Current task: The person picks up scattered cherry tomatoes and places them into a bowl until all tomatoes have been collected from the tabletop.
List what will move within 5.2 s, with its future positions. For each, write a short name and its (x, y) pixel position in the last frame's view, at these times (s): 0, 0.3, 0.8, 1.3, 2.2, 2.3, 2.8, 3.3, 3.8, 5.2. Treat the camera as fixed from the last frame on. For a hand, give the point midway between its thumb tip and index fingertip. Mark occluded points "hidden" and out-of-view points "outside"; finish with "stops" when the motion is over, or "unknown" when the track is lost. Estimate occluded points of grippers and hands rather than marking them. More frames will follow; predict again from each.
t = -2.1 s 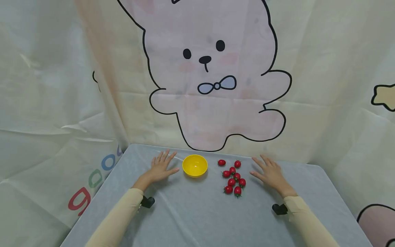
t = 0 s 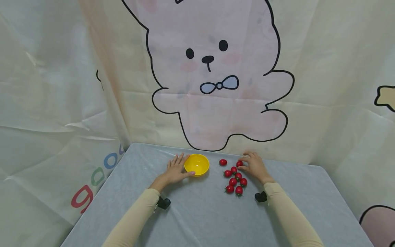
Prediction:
red cherry tomato: (239, 164) (240, 164) (242, 160) (237, 157) (220, 157) (218, 157) (211, 157) (204, 158) (201, 161) (197, 165)
right hand: (241, 165) (243, 165) (244, 161) (239, 159) (222, 158) (220, 159) (212, 159) (206, 160) (202, 163) (198, 167)

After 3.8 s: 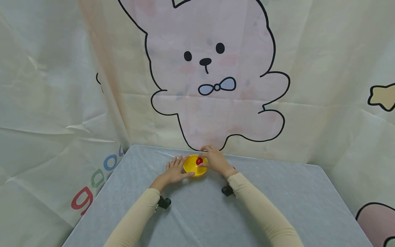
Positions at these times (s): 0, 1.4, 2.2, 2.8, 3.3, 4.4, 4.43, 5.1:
right hand: (201, 163) (197, 167) (198, 167) (198, 167) (198, 161) (221, 157) (221, 157) (224, 163)

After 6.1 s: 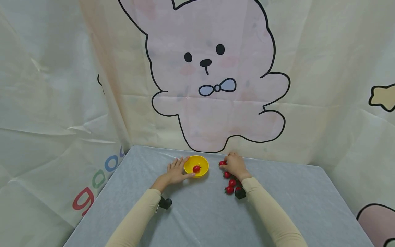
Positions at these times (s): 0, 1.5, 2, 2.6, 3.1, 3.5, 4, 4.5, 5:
red cherry tomato: (222, 163) (217, 157) (212, 156) (208, 157) (204, 162) (202, 165) (202, 166) (199, 172) (199, 172)
right hand: (225, 166) (219, 159) (214, 159) (209, 159) (205, 164) (204, 167) stops

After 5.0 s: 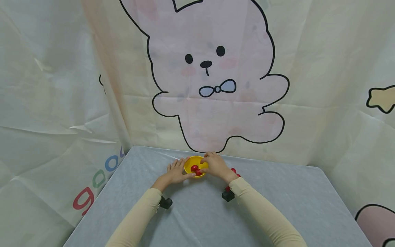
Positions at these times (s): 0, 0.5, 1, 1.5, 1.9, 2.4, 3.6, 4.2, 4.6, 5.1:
right hand: (203, 168) (207, 164) (217, 163) (226, 168) (228, 174) (229, 177) (229, 178) (229, 179) (229, 178) (227, 173)

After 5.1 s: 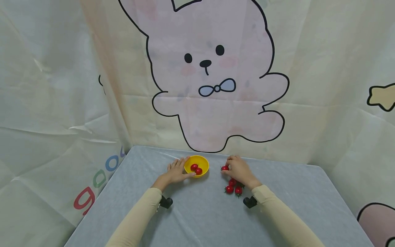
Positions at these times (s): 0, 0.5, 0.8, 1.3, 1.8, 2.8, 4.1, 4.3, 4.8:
red cherry tomato: (225, 169) (219, 163) (215, 161) (207, 159) (202, 161) (200, 168) stops
right hand: (227, 172) (220, 166) (216, 164) (208, 163) (203, 164) (204, 164) (234, 166) (236, 167) (236, 172)

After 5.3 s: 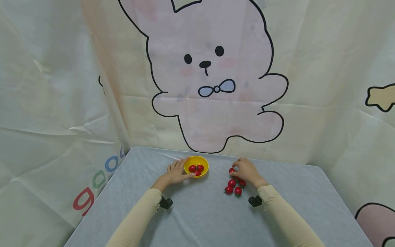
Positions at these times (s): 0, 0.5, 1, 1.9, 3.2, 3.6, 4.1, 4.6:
red cherry tomato: (232, 171) (232, 171) (232, 170) (224, 162) (204, 158) (201, 158) (199, 161) (195, 163)
right hand: (235, 172) (234, 173) (234, 173) (225, 164) (204, 159) (202, 160) stops

